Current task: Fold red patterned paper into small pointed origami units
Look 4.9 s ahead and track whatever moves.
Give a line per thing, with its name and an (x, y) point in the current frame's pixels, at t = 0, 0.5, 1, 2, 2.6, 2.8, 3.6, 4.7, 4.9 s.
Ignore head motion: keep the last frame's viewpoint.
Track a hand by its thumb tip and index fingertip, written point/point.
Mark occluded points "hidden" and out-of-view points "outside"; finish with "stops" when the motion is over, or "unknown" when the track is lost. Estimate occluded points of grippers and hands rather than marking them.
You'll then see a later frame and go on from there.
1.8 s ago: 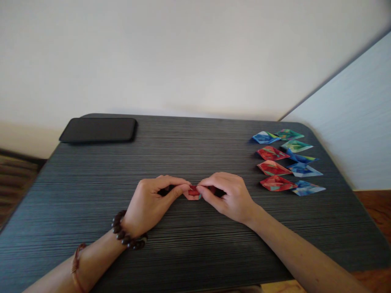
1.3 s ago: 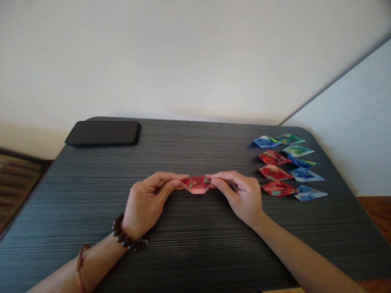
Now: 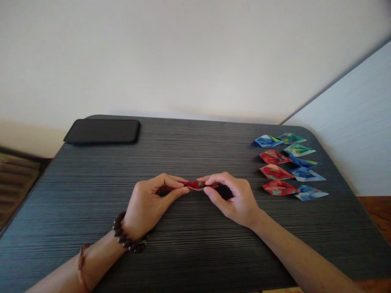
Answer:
red patterned origami paper: (195, 186) (195, 192) (197, 192) (199, 191) (199, 190) (199, 192) (199, 189) (198, 195) (199, 194)
left hand: (186, 189)/(184, 190) (191, 193)/(187, 193) (188, 192)/(192, 190) (173, 212)/(192, 199) (176, 207)/(190, 199) (184, 205)/(193, 192) (194, 192)/(196, 191) (193, 194)/(195, 198) (193, 192)/(188, 201)
right hand: (206, 193)/(206, 187) (200, 191)/(206, 190) (201, 191)/(199, 190) (219, 204)/(207, 198) (220, 199)/(208, 195) (213, 199)/(205, 193) (204, 193)/(202, 196) (204, 195)/(202, 198) (208, 191)/(207, 199)

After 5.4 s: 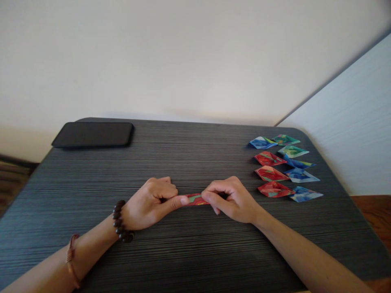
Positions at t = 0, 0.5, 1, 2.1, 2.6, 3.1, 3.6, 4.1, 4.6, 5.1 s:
red patterned origami paper: (194, 199) (193, 194) (193, 191) (194, 199) (193, 198) (192, 197) (192, 190) (192, 193) (193, 199) (192, 195)
left hand: (189, 198)/(161, 211) (185, 201)/(192, 187) (184, 195)/(192, 190) (189, 205)/(168, 213) (182, 205)/(177, 223) (183, 203)/(168, 222) (179, 193)/(186, 191) (181, 194)/(183, 196) (181, 200)/(188, 199) (185, 198)/(187, 198)
right hand: (205, 195)/(207, 207) (205, 192)/(205, 201) (202, 194)/(197, 193) (199, 202)/(193, 197) (202, 203)/(195, 198) (205, 197)/(197, 194) (206, 194)/(200, 194) (207, 198)/(200, 199) (203, 201)/(199, 197) (201, 199)/(197, 195)

